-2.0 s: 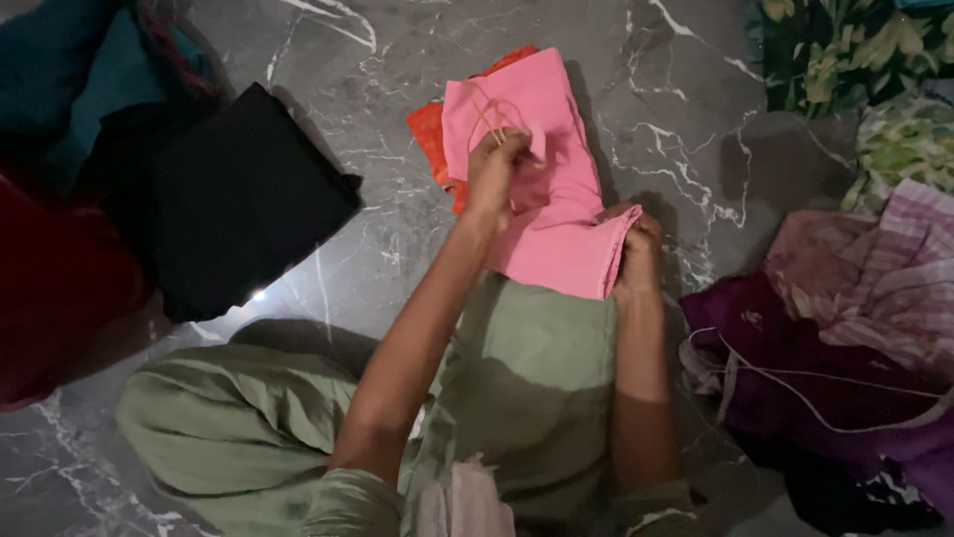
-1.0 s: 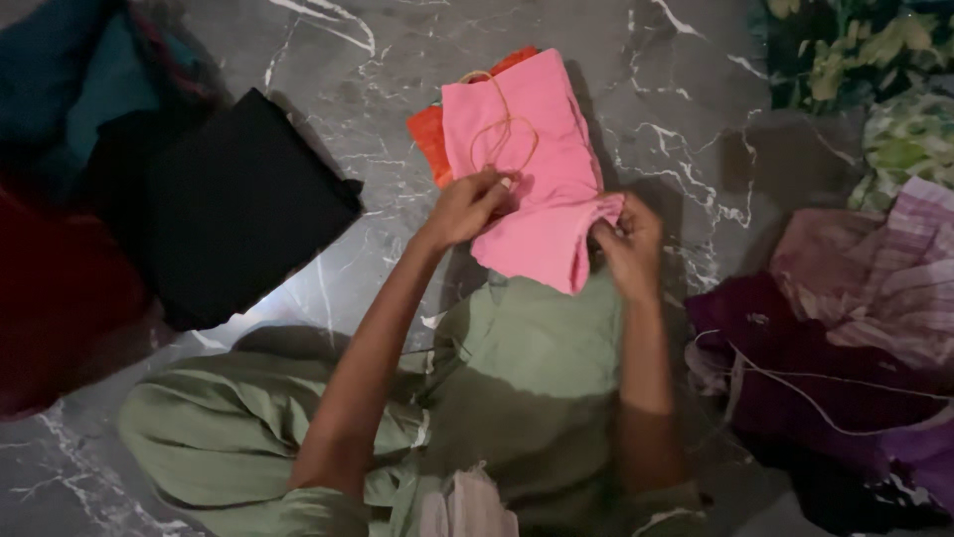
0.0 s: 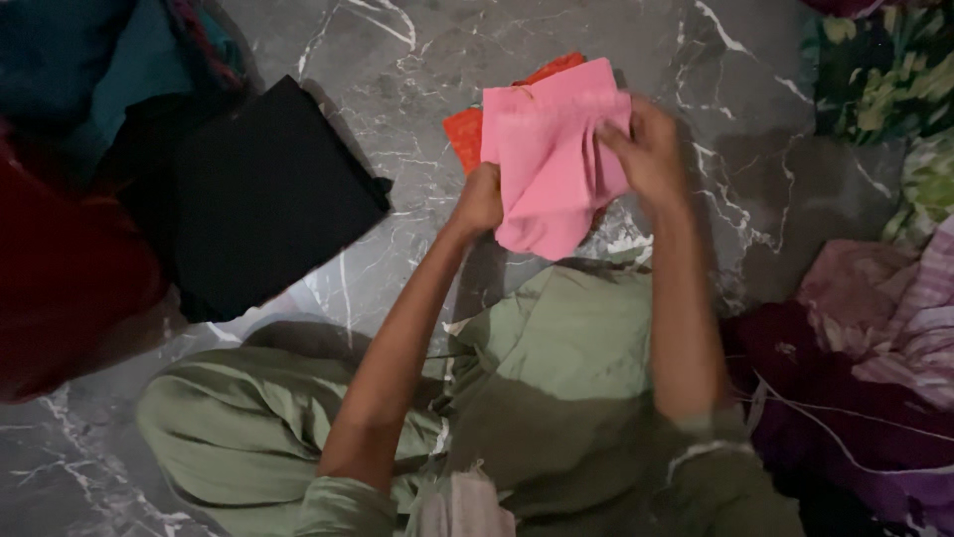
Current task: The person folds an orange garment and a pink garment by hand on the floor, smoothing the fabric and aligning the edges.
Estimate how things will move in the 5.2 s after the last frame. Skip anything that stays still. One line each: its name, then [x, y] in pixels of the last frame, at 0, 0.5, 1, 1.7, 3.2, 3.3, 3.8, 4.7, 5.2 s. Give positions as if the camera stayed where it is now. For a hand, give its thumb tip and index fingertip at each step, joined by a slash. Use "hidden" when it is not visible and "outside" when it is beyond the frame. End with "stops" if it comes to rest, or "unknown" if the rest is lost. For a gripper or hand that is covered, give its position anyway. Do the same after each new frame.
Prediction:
pink garment: [555, 157] [552, 150] [555, 145] [551, 141] [542, 130] [557, 128] [558, 132] [509, 131] [519, 134]
left hand: [528, 194]/[529, 175] [527, 180]/[510, 200] [533, 181]/[511, 196] [508, 131]/[483, 142] [507, 129]/[493, 112] [530, 151]/[521, 122] [535, 128]/[515, 107] [470, 122]/[442, 123] [482, 109]/[440, 68]
right hand: [600, 130]/[602, 107] [605, 89]/[627, 88] [591, 138]/[585, 130] [609, 159]/[645, 124] [584, 152]/[587, 129] [583, 153]/[583, 135] [582, 154]/[583, 136] [566, 143]/[569, 120] [572, 138]/[592, 114]

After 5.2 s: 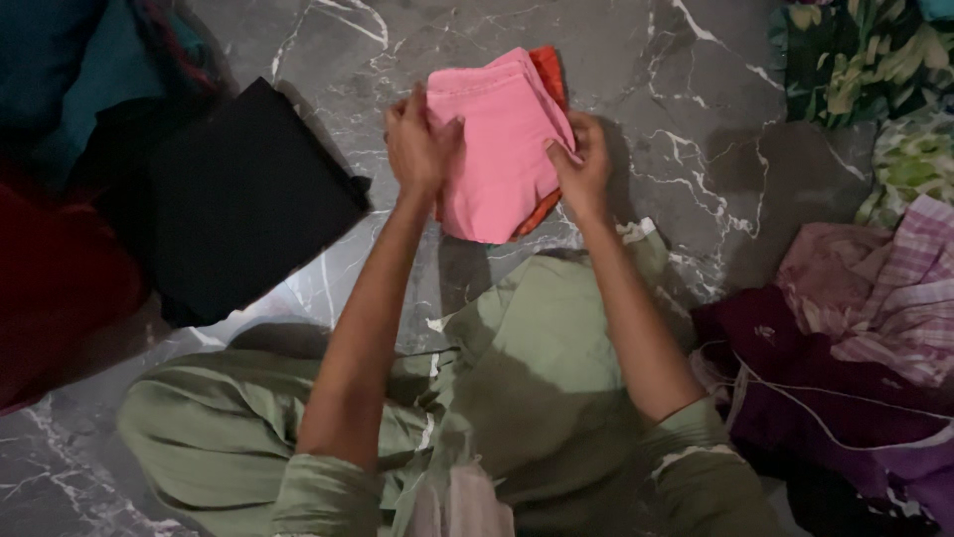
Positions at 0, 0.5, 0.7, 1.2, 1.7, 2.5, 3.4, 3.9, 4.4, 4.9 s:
pink garment: [496, 145] [498, 145] [493, 149] [505, 149] [500, 154] [503, 150] [476, 176] [355, 131] [317, 74] [247, 9]
orange garment: [550, 84] [550, 84] [550, 84] [550, 84] [550, 84] [536, 220] [411, 173] [320, 170] [298, 130] [291, 55]
left hand: [458, 122]/[414, 83] [448, 109]/[435, 99] [441, 105]/[431, 105] [448, 99]/[436, 98] [449, 110]/[446, 109] [460, 127]/[426, 110] [340, 349]/[318, 316] [330, 350]/[312, 314] [340, 352]/[322, 318] [348, 360]/[328, 327]
right hand: [549, 147]/[568, 121] [549, 147]/[563, 138] [544, 150]/[557, 141] [554, 149]/[574, 125] [547, 154]/[562, 125] [555, 142]/[586, 110] [493, 231]/[515, 182] [383, 216]/[415, 163] [331, 174]/[335, 112] [306, 164]/[298, 110]

